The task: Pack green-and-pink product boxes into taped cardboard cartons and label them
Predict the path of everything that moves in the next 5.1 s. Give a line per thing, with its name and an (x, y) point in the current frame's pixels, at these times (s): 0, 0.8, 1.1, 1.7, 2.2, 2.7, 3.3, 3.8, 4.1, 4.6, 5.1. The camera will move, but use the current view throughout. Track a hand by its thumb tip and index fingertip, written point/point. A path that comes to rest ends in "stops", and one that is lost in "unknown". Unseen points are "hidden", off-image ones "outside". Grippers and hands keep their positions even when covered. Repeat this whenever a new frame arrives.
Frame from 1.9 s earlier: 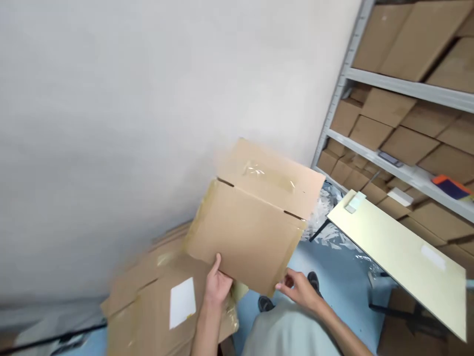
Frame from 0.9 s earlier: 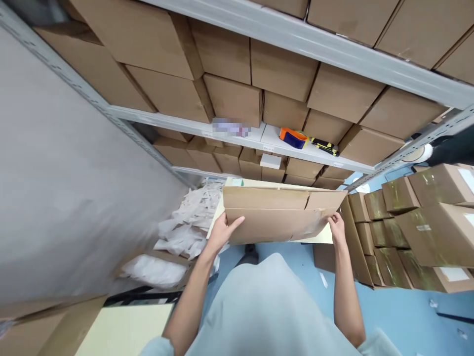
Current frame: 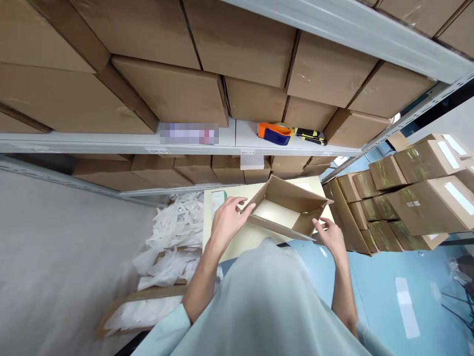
brown cardboard carton with white label: (289, 209) (284, 195) (287, 194) (288, 196) (284, 201) (280, 203) (281, 203) (281, 203) (281, 203) (281, 202) (285, 202)
left hand: (251, 204)/(248, 202) (259, 211)/(258, 210) (262, 209)/(262, 208) (269, 192)/(255, 178) (264, 199)/(261, 201) (260, 199)/(258, 203) (258, 198)/(256, 203) (257, 198)/(256, 203) (257, 198)/(256, 203) (259, 196)/(258, 200) (271, 173)/(273, 174)
right hand: (315, 220)/(317, 220) (302, 196)/(300, 194) (300, 189)/(297, 195) (305, 184)/(301, 189) (300, 186)/(302, 178) (298, 187)/(301, 181) (298, 188)/(300, 182) (297, 188)/(300, 182) (298, 188)/(300, 182) (300, 186)/(301, 182) (282, 147)/(280, 134)

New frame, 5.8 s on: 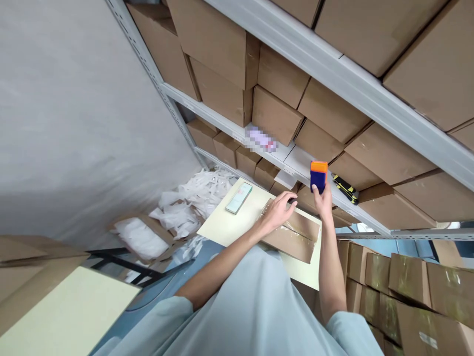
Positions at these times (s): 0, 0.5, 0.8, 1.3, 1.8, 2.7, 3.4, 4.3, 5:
orange and blue tape dispenser: (318, 176) (293, 207) (290, 211) (288, 221) (294, 225) (295, 230) (292, 235) (294, 238) (297, 229)
left hand: (295, 202)/(298, 199) (280, 221)/(280, 223) (275, 225)/(276, 223) (282, 213)/(285, 205) (296, 225)/(296, 223) (294, 230)/(297, 231) (296, 237)/(294, 229) (283, 233)/(287, 236) (261, 212)/(259, 213)
right hand: (314, 183)/(316, 181) (288, 213)/(285, 212) (281, 219)/(279, 217) (278, 237)/(281, 224) (284, 241)/(286, 230) (284, 248)/(288, 239) (281, 255)/(286, 244) (290, 259)/(292, 256) (299, 238)/(308, 244)

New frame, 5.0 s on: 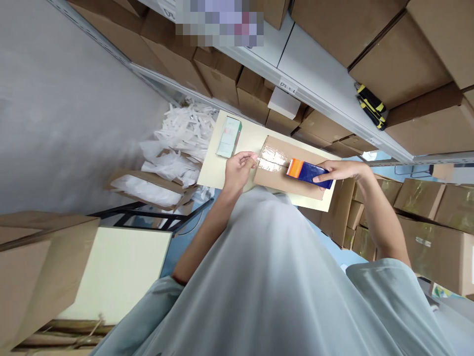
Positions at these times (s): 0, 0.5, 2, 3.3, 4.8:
brown cardboard carton with white label: (289, 168) (289, 168) (292, 169) (295, 169) (299, 175)
orange and blue tape dispenser: (309, 173) (302, 170) (327, 180) (348, 185) (329, 77)
left hand: (258, 155)/(256, 156) (254, 154)/(252, 155) (291, 187)/(286, 151) (291, 182)/(280, 147) (318, 142)/(316, 108)
right hand: (314, 185)/(322, 187) (303, 180)/(314, 183) (327, 191)/(337, 195) (351, 195)/(352, 195) (334, 90)/(334, 79)

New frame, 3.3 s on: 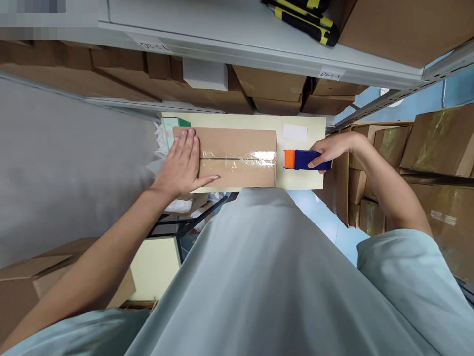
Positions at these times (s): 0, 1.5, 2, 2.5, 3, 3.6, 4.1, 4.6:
brown cardboard carton with white label: (226, 158) (205, 169) (223, 160) (228, 158) (203, 135) (232, 155) (225, 149) (225, 152)
orange and blue tape dispenser: (307, 159) outside outside stops
left hand: (219, 177)/(199, 134) (202, 112)/(162, 50) (185, 165)/(176, 153) (195, 150)/(183, 152) (152, 167)/(155, 159) (191, 175)/(198, 169) (161, 150)/(179, 153) (174, 159)/(190, 166)
right hand: (306, 174)/(319, 171) outside (251, 165)/(278, 148) (256, 156)/(280, 152) (256, 169)/(261, 161) (272, 169)/(270, 170) (276, 158)/(274, 157) (266, 163)/(267, 162)

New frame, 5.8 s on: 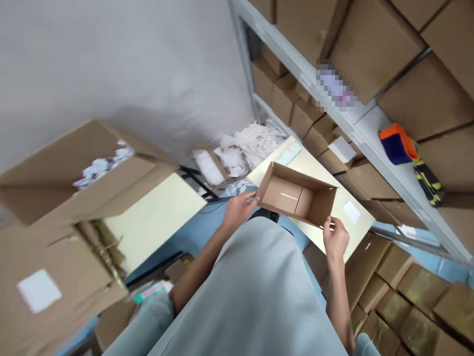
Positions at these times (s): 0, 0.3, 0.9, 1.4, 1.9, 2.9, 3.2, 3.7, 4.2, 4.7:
brown cardboard carton with white label: (296, 196) (245, 203) (83, 233) (42, 240) stops
clear bubble wrap piece: hidden hidden hidden hidden hidden outside outside outside (42, 242) (28, 238)
left hand: (259, 197)/(260, 193) (202, 225)/(206, 218) (40, 289)/(63, 273) (9, 272)/outside (7, 231)/(26, 217) (4, 226)/outside outside outside/(15, 242) (24, 267)/(54, 248) (36, 253)/(63, 248)
right hand: (330, 217)/(327, 218) (289, 205)/(290, 208) (149, 208)/(167, 206) (97, 196)/(123, 192) (99, 144)/(110, 142) outside outside outside/(27, 221) (104, 210)/(121, 212) (63, 158)/(81, 161)

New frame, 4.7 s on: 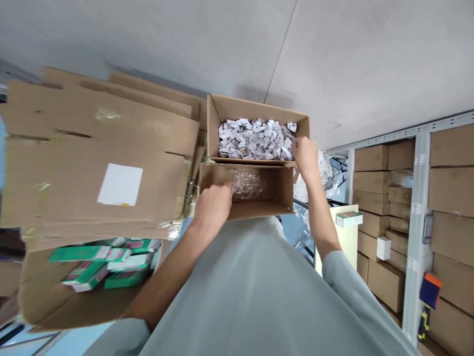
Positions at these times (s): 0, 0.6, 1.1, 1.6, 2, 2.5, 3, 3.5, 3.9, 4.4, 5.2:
brown cardboard carton with white label: (247, 191) (247, 191) (247, 191) (253, 192) (253, 196) (323, 251) (357, 280) (364, 281) stops
green-and-pink product box: (349, 219) (349, 219) (349, 219) (349, 219) (349, 219) (349, 219) (349, 219) (349, 219) (350, 222) (385, 240) (354, 274)
clear bubble wrap piece: hidden (290, 130) (262, 197) (269, 212) stops
left hand: (228, 191)/(229, 192) (239, 183)/(241, 172) (250, 184)/(252, 172) (237, 195)/(241, 184) (206, 209)/(205, 207) (307, 231)/(305, 229) (355, 257)/(354, 256) (364, 255)/(359, 250) (343, 232)/(345, 216) (377, 252)/(381, 238) (352, 260)/(354, 264)
right hand: (293, 144)/(291, 148) (303, 139)/(300, 141) (282, 201)/(282, 203) (292, 197)/(293, 192) (298, 209)/(296, 208) (336, 293)/(332, 293) (358, 318)/(354, 317) (365, 312)/(359, 316) (381, 323)/(370, 325) (395, 336)/(383, 331) (357, 295)/(357, 285)

